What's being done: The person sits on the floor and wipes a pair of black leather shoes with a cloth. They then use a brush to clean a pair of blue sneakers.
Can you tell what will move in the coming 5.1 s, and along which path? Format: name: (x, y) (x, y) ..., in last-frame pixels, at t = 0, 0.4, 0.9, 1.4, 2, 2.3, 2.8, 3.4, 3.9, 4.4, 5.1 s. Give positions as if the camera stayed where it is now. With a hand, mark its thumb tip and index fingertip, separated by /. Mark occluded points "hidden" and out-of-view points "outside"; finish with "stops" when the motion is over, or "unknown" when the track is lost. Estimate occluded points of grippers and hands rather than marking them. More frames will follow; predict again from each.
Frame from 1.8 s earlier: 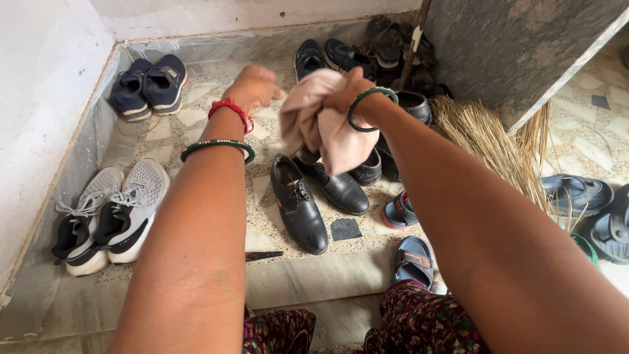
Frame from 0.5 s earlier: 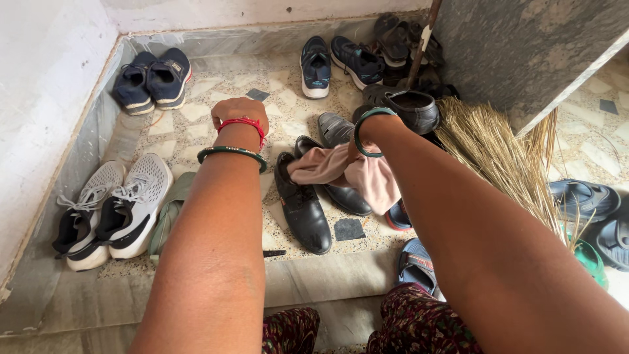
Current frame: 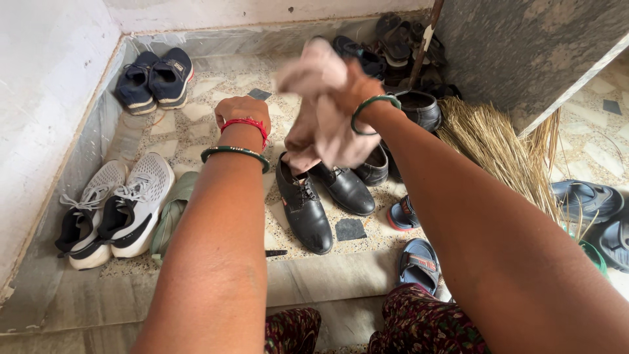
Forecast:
pale pink cloth: (322, 108) (344, 157) (321, 106) (326, 131) (301, 96) (317, 67) (346, 163) (369, 196) (349, 160) (319, 143) (306, 112)
left hand: (255, 135)/(252, 126) (286, 150)/(290, 105) (326, 102)/(325, 86) (313, 129)/(315, 103) (278, 79)/(269, 67) (288, 61)/(293, 49) (278, 147)/(264, 138) (263, 152)/(260, 146) (260, 155)/(258, 149) (298, 135)/(296, 100) (295, 73)/(285, 77)
right hand: (331, 82)/(349, 59) (331, 115)/(341, 123) (360, 32)/(337, 67) (338, 98)/(340, 101) (314, 84)/(330, 48) (297, 97)/(327, 53) (315, 129)/(335, 122) (361, 158)/(363, 134) (343, 148)/(342, 125) (318, 117)/(313, 101) (307, 77)/(317, 90)

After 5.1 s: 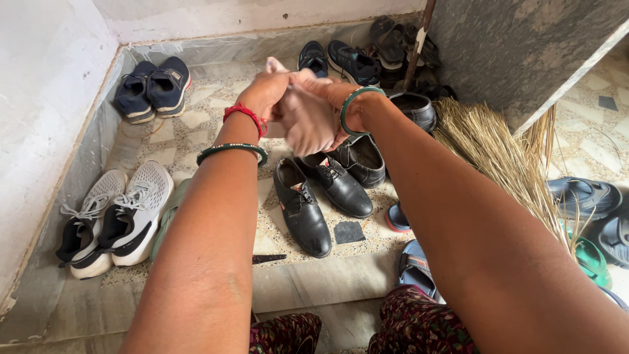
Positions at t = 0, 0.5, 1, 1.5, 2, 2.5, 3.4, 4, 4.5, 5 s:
pale pink cloth: (305, 116) (338, 156) (332, 157) (306, 69) (340, 141) (322, 183) (345, 150) (330, 189) (308, 115) (340, 164)
left hand: (293, 78)/(283, 82) (277, 147)/(267, 140) (254, 148)/(254, 144) (253, 151)/(256, 148) (254, 152)/(255, 146) (247, 154)/(249, 150) (246, 153)/(247, 148) (244, 152)/(245, 147) (249, 149)/(246, 143) (249, 147)/(246, 141)
right hand: (303, 81)/(315, 93) (334, 144)/(340, 125) (353, 150)/(352, 132) (322, 85)/(328, 62) (357, 121)/(354, 109) (343, 156)/(346, 152) (354, 133)/(351, 114) (362, 160)/(355, 143) (330, 111)/(327, 103) (348, 127)/(355, 122)

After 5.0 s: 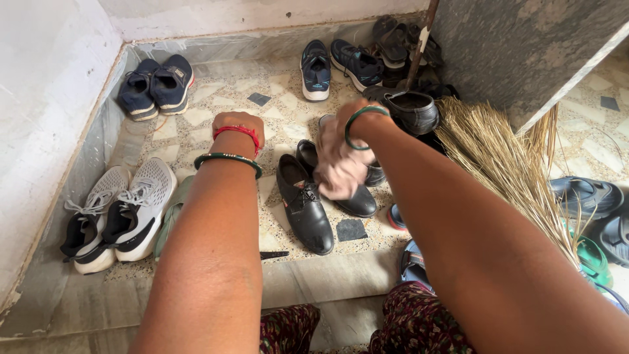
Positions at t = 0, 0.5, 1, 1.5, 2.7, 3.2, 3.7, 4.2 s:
pale pink cloth: (341, 162) (349, 166) (356, 95) (336, 163) (323, 190) (322, 192) (382, 284) (328, 115)
left hand: (250, 145)/(247, 139) (248, 136)/(246, 131) (293, 145)/(298, 107) (334, 159)/(336, 105) (280, 126)/(286, 111) (258, 153)/(258, 137) (266, 163)/(264, 152) (235, 151)/(235, 146)
right hand: (350, 126)/(357, 120) (377, 135)/(375, 133) (380, 87)/(371, 71) (348, 127)/(341, 102) (320, 175)/(311, 126) (312, 188)/(306, 148) (332, 235)/(322, 206) (330, 147)/(327, 107)

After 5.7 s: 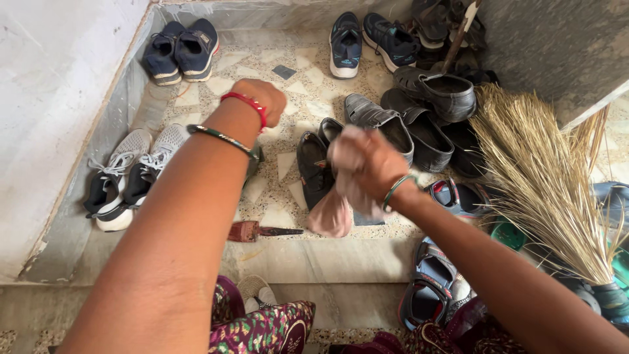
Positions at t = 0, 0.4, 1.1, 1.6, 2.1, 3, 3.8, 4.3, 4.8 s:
pale pink cloth: (344, 182) (380, 213) (373, 145) (371, 195) (339, 203) (334, 169) (354, 239) (356, 167) (384, 177)
left hand: (265, 118)/(265, 115) (285, 117)/(285, 113) (281, 120)/(281, 115) (286, 116)/(287, 114) (281, 118)/(282, 114) (356, 167)/(348, 159) (365, 246)/(359, 203) (352, 161)/(347, 160) (352, 199)/(348, 194)
right hand: (352, 173)/(346, 139) (375, 214)/(376, 191) (381, 171)/(385, 139) (363, 181)/(370, 150) (340, 240)/(335, 207) (347, 140)/(360, 127) (367, 174)/(384, 156) (352, 170)/(365, 135) (387, 195)/(382, 164)

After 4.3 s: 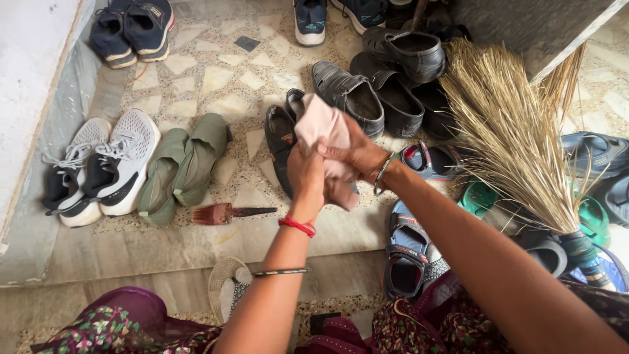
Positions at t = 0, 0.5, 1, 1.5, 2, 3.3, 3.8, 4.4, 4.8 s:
pale pink cloth: (326, 146) (360, 153) (360, 138) (357, 147) (360, 188) (295, 171) (335, 125) (310, 87) (333, 184)
black leather lace-up shoe: (298, 103) (298, 103) (298, 103) (317, 134) (303, 112) stops
left hand: (322, 139)/(318, 139) (327, 178)/(324, 174) (314, 210)/(312, 186) (312, 214)/(295, 185) (313, 221)/(306, 196) (239, 168)/(229, 163) (309, 146)/(310, 147) (312, 127)/(294, 105) (337, 185)/(329, 180)
right hand: (321, 149)/(334, 111) (364, 171)/(357, 140) (365, 163)/(361, 133) (363, 150)/(359, 125) (364, 188)/(347, 169) (313, 194)/(295, 158) (346, 137)/(351, 115) (338, 122)/(341, 87) (342, 180)/(350, 194)

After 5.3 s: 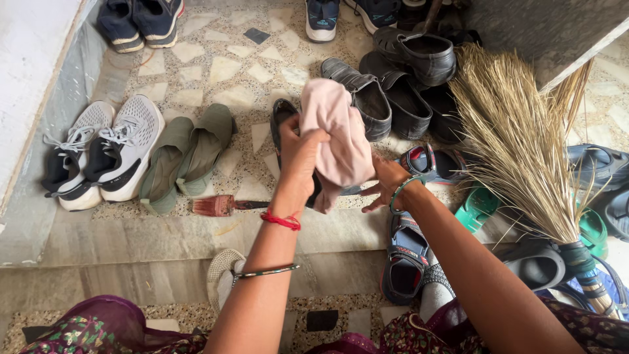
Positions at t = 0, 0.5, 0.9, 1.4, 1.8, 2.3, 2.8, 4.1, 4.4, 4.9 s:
pale pink cloth: (334, 138) (356, 163) (362, 171) (336, 182) (336, 143) (344, 165) (373, 98) (348, 186) (346, 178) (348, 158)
left hand: (327, 135)/(312, 114) (332, 179)/(344, 133) (348, 165)/(342, 108) (333, 156)/(322, 147) (351, 125)/(343, 114) (344, 153)/(321, 110) (314, 118)/(301, 96) (335, 160)/(331, 113) (322, 171)/(323, 147) (340, 169)/(347, 103)
right hand: (371, 149)/(358, 161) (367, 133)/(357, 134) (364, 165)/(367, 163) (365, 152)/(363, 134) (345, 180)/(353, 127) (358, 159)/(367, 140) (378, 135)/(410, 104) (363, 178)/(343, 149) (359, 179)/(346, 129) (365, 155)/(355, 120)

